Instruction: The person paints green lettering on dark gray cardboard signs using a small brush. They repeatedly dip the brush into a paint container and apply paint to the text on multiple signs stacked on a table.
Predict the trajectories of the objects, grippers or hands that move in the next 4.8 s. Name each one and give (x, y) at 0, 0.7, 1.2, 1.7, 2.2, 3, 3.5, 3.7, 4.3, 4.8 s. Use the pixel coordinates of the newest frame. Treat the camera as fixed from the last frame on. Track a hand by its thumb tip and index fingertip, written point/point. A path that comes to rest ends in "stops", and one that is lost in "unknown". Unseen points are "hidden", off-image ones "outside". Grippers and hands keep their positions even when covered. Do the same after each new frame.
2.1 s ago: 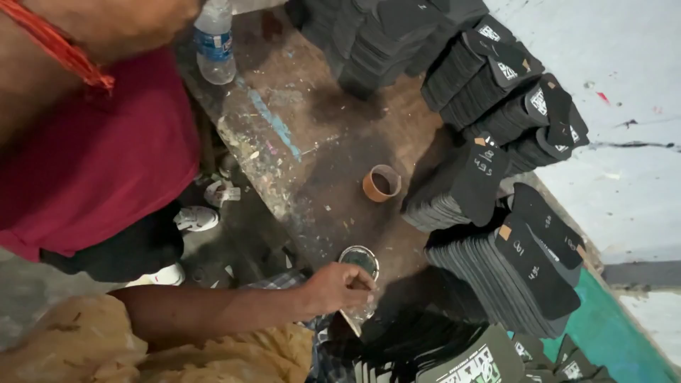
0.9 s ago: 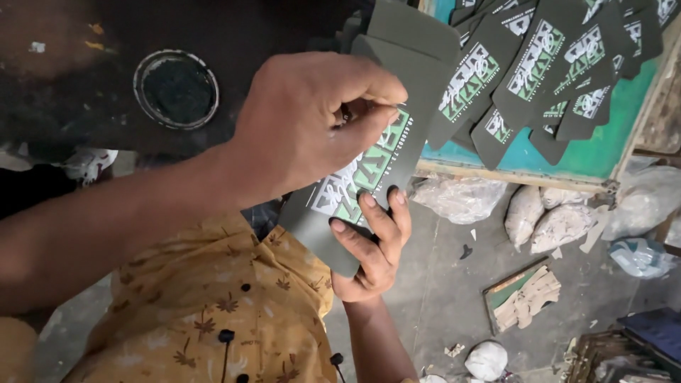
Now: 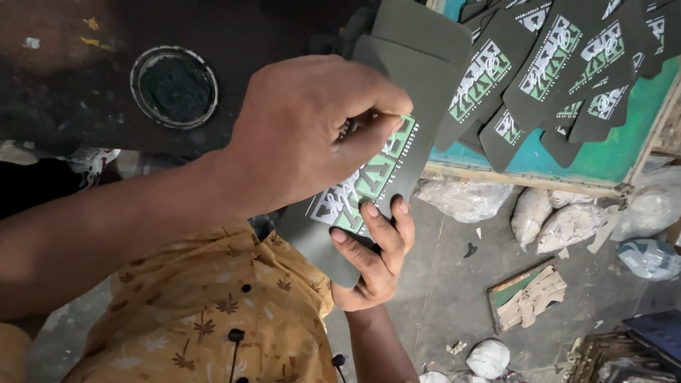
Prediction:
small thin brush: (403, 117) (362, 115) (347, 122) (343, 122) (318, 148) (315, 151) (311, 161) (310, 160) (166, 84) (171, 90)
dark gray printed card: (367, 165) (368, 160) (368, 157) (367, 155) (370, 150) (373, 149) (373, 147) (372, 146) (378, 144) (385, 135)
left hand: (390, 120)/(394, 111) (358, 127)/(353, 114) (339, 129)/(332, 121) (332, 129)/(328, 118) (311, 155)/(306, 147) (308, 157)/(301, 150) (307, 162)/(299, 155) (307, 159)/(300, 151) (155, 99)/(148, 93) (164, 87)/(157, 78)
right hand: (330, 243)/(336, 235) (325, 240)/(334, 235) (328, 234)/(334, 232) (325, 232)/(332, 231) (328, 231)/(332, 229) (333, 227)/(332, 228) (330, 225)/(331, 227) (329, 225)/(329, 227) (337, 230)/(333, 226) (339, 220)/(337, 218)

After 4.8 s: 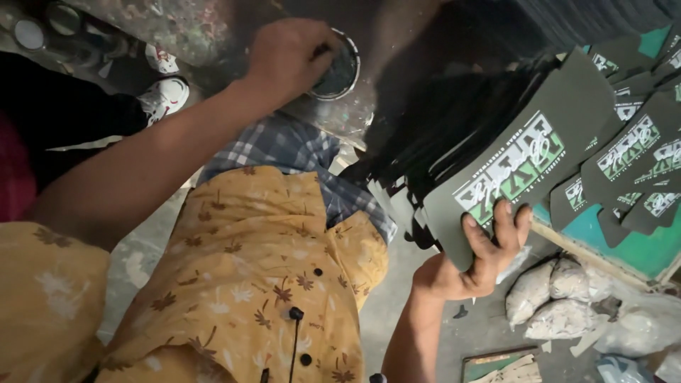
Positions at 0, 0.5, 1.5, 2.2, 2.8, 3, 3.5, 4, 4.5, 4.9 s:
small thin brush: (336, 59) (337, 46) (513, 185) (504, 185) (503, 183) (503, 184) (510, 171) (508, 172) stops
dark gray printed card: (513, 168) (512, 166) (527, 160) stops
left hand: (331, 53)/(332, 43) (333, 47)/(333, 40) (500, 181)/(507, 177) (492, 178)/(495, 178) (492, 178)/(498, 176) (490, 177)/(496, 177) (495, 163)/(498, 165) (493, 162)/(493, 166) stops
right hand: (459, 223)/(460, 220) (464, 236)/(462, 218) (463, 216)/(469, 211) stops

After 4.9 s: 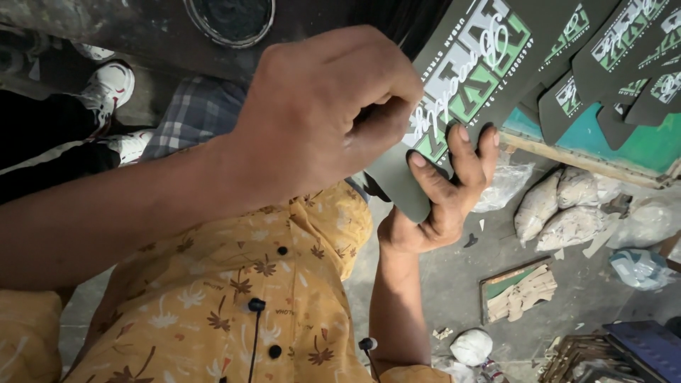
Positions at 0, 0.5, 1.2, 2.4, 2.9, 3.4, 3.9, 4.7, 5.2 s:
small thin brush: (415, 106) (389, 101) (294, 84) (229, 9) (238, 9) (469, 67) (527, 68) (433, 103) (430, 98)
dark gray printed card: hidden hidden (483, 67) (464, 55) (456, 84) (443, 114) (449, 120) (453, 111) (451, 108)
left hand: (400, 97)/(395, 102) (374, 89)/(367, 91) (284, 82)/(281, 72) (225, 15)/(219, 4) (224, 3)/outside (457, 68)/(448, 57) (509, 74)/(509, 60) (426, 99)/(423, 90) (422, 100)/(418, 91)
right hand: (409, 168)/(408, 161) (459, 204)/(463, 173) (517, 154)/(578, 118) (445, 181)/(444, 154) (427, 182)/(438, 160) (404, 191)/(416, 176) (396, 196)/(413, 183) (395, 181)/(408, 177) (394, 180)/(407, 177)

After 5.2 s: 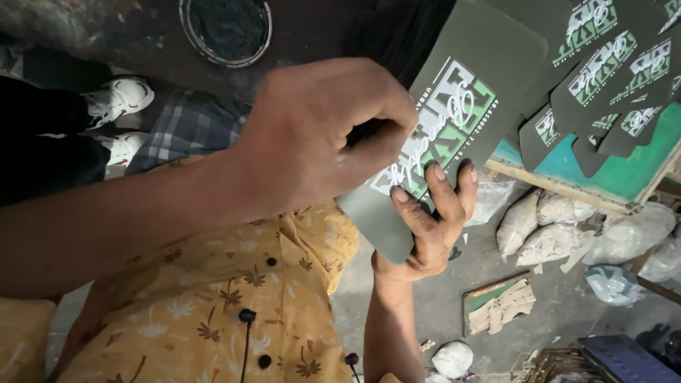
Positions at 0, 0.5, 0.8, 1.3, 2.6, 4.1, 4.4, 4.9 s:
small thin brush: (412, 130) (412, 136) (411, 136) (411, 131) (482, 93) (275, 175) (277, 178) (255, 154)
dark gray printed card: (436, 131) (440, 130) (440, 130) (439, 129) (434, 134) (398, 134) stops
left hand: (405, 130)/(400, 124) (406, 129)/(401, 127) (400, 130)/(399, 125) (402, 132)/(397, 128) (459, 88)/(458, 85) (266, 178)/(264, 165) (268, 183)/(267, 171) (245, 157)/(246, 139)
right hand: (380, 198)/(392, 196) (379, 197)/(393, 196) (379, 197)/(392, 196) (380, 197)/(392, 195) (379, 202)/(391, 196) (373, 215)/(377, 185) (371, 206)/(377, 182) (373, 205)/(381, 180)

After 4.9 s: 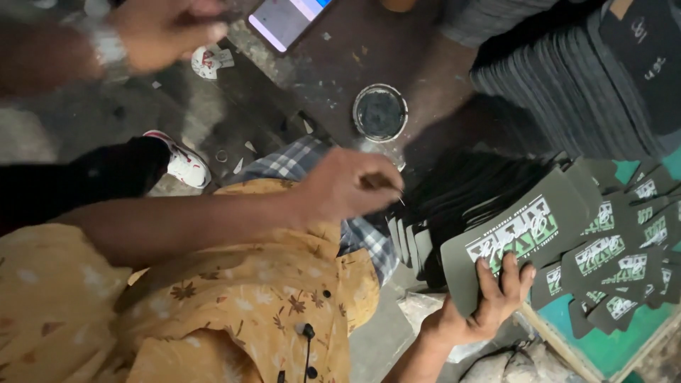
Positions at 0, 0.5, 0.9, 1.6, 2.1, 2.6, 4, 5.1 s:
small thin brush: (401, 199) (385, 102) (401, 92) (407, 93) (533, 223) (532, 245) (523, 241) (535, 234)
dark gray printed card: (513, 236) (526, 233) (527, 231) (527, 231) (527, 230) (540, 229) stops
left hand: (395, 198)/(398, 186) (377, 102)/(380, 94) (398, 92)/(402, 84) (402, 91)/(406, 86) (526, 217)/(527, 212) (518, 239)/(530, 236) (511, 234)/(518, 234) (522, 227)/(524, 228)
right hand: (462, 276)/(480, 261) (468, 262)/(485, 261) (469, 261)/(484, 260) (470, 259)/(481, 260) (466, 252)/(483, 258) (469, 251)/(489, 250) (465, 258)/(486, 251) (463, 268)/(486, 253)

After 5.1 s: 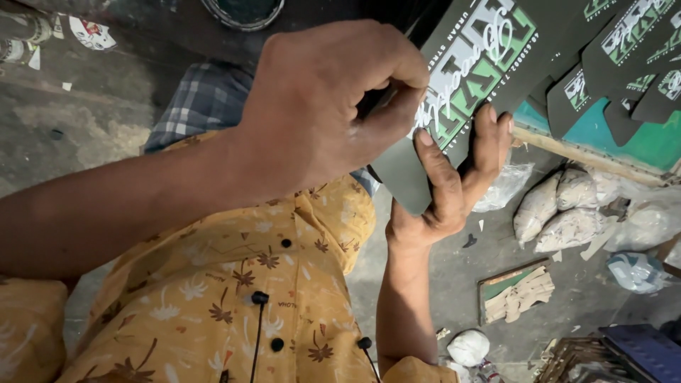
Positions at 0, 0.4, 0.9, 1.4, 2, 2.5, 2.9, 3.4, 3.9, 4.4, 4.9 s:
small thin brush: (427, 90) (425, 89) (424, 88) (424, 101) (358, 61) (198, 25) outside outside outside outside (283, 75)
dark gray printed card: (467, 64) (467, 64) (467, 64) (467, 64) (467, 64) (467, 64) (467, 64) (463, 71) (449, 69) (445, 67) (440, 83)
left hand: (410, 89)/(402, 90) (407, 86)/(399, 87) (406, 83)/(398, 89) (411, 98)/(403, 96) (320, 44)/(328, 46) (187, 20)/(181, 5) (189, 0)/outside outside outside outside (268, 72)/(262, 57)
right hand: (389, 175)/(415, 140) (390, 174)/(414, 137) (392, 166)/(414, 138) (390, 186)/(415, 137) (443, 170)/(450, 152) outside (467, 181)/(518, 145) (422, 190)/(437, 165) (425, 191)/(439, 165) (449, 184)/(470, 161) (444, 186)/(440, 157)

